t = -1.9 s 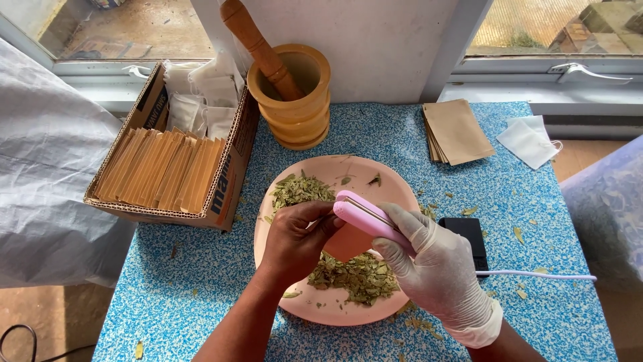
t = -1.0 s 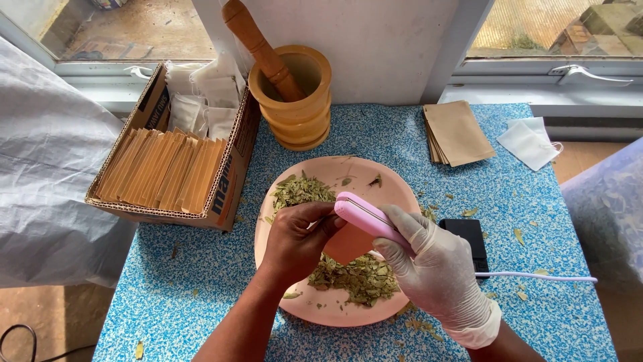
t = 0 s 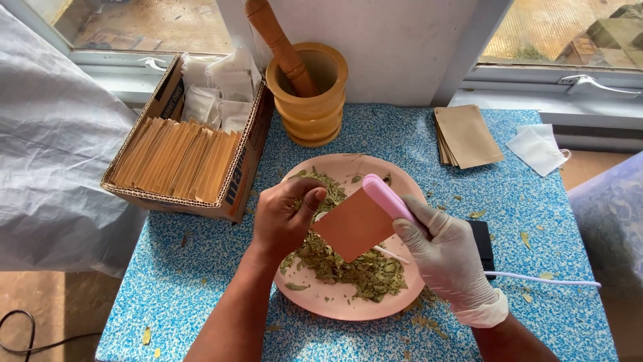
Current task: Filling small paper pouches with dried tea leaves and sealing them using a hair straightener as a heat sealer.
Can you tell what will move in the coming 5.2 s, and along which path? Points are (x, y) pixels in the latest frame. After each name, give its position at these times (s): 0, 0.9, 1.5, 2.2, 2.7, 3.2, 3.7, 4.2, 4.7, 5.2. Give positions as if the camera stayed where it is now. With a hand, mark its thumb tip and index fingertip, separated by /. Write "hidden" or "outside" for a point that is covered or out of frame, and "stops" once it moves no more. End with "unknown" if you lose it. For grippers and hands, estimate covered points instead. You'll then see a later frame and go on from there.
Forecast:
pink hair straightener: (395, 207) (404, 198) (407, 197) (406, 198) (407, 197) (408, 196) (407, 197) stops
brown paper pouch: (355, 223) (363, 214) stops
left hand: (323, 192)/(323, 191) (342, 221)/(347, 191) (318, 194)/(326, 188) (317, 193)/(327, 188) (320, 195)/(328, 190) (321, 195)/(329, 191) (323, 197)/(329, 190) (327, 197)/(332, 191) stops
right hand: (396, 225)/(400, 195) (408, 216)/(406, 187) (410, 213)/(408, 184) (409, 214)/(407, 185) (411, 213)/(407, 185) (411, 213)/(408, 184) (410, 214)/(409, 184) stops

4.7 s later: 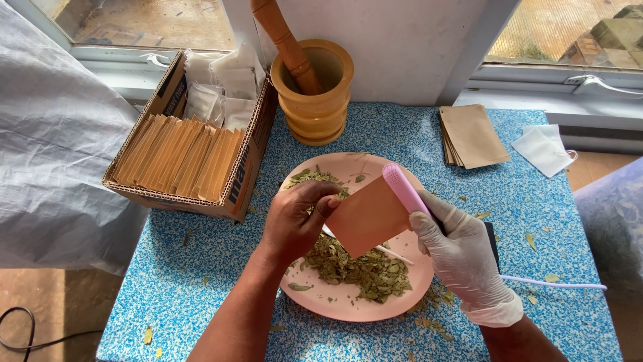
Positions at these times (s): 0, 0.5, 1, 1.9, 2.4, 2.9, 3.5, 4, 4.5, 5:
left hand: (335, 198)/(338, 193) (335, 196)/(338, 192) (334, 197)/(339, 193) (340, 203)/(344, 199) (340, 201)/(342, 198) (347, 206)/(349, 198) (349, 208)/(350, 201) (349, 207)/(350, 200) (359, 225)/(358, 196) (355, 222)/(355, 197)

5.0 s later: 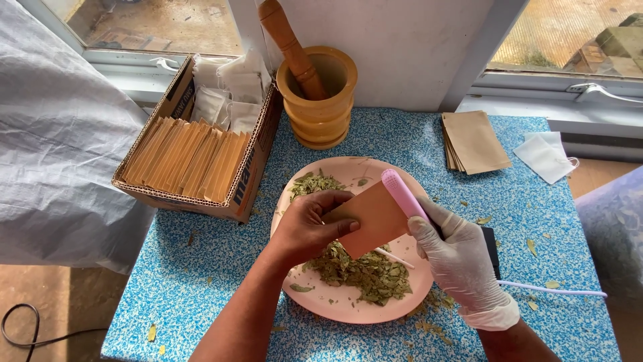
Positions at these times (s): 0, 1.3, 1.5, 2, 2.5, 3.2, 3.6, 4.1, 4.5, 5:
left hand: (357, 224)/(357, 200) (341, 197)/(346, 196) stops

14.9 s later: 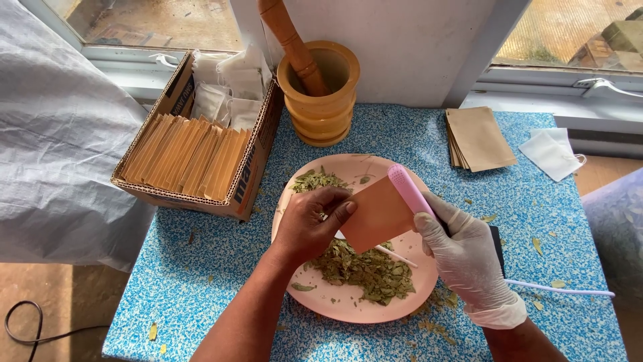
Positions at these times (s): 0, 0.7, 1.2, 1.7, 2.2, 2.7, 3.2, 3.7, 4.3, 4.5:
pink hair straightener: (415, 200) (415, 200) (415, 200) (414, 200) (413, 200) (414, 200) (413, 201) (395, 213) (477, 170) (545, 167)
brown paper pouch: (376, 214) (376, 214) (376, 214) (374, 216) (373, 215) (374, 215) (373, 217) (360, 230) (355, 209) (352, 204)
left hand: (354, 205)/(353, 197) (354, 205)/(353, 198) (354, 206)/(353, 200) (355, 207)/(356, 201) (356, 207)/(356, 200) (356, 207)/(356, 201) (356, 207)/(356, 201) (359, 216)/(362, 209) (352, 199)/(352, 192) (341, 192)/(340, 180)
right hand: (419, 218)/(419, 188) (420, 218)/(418, 188) (420, 218)/(418, 188) (419, 218)/(417, 190) (418, 219)/(417, 189) (418, 218)/(417, 190) (417, 220)/(415, 192) (397, 230)/(396, 202) (471, 181)/(477, 159) (526, 176)/(551, 164)

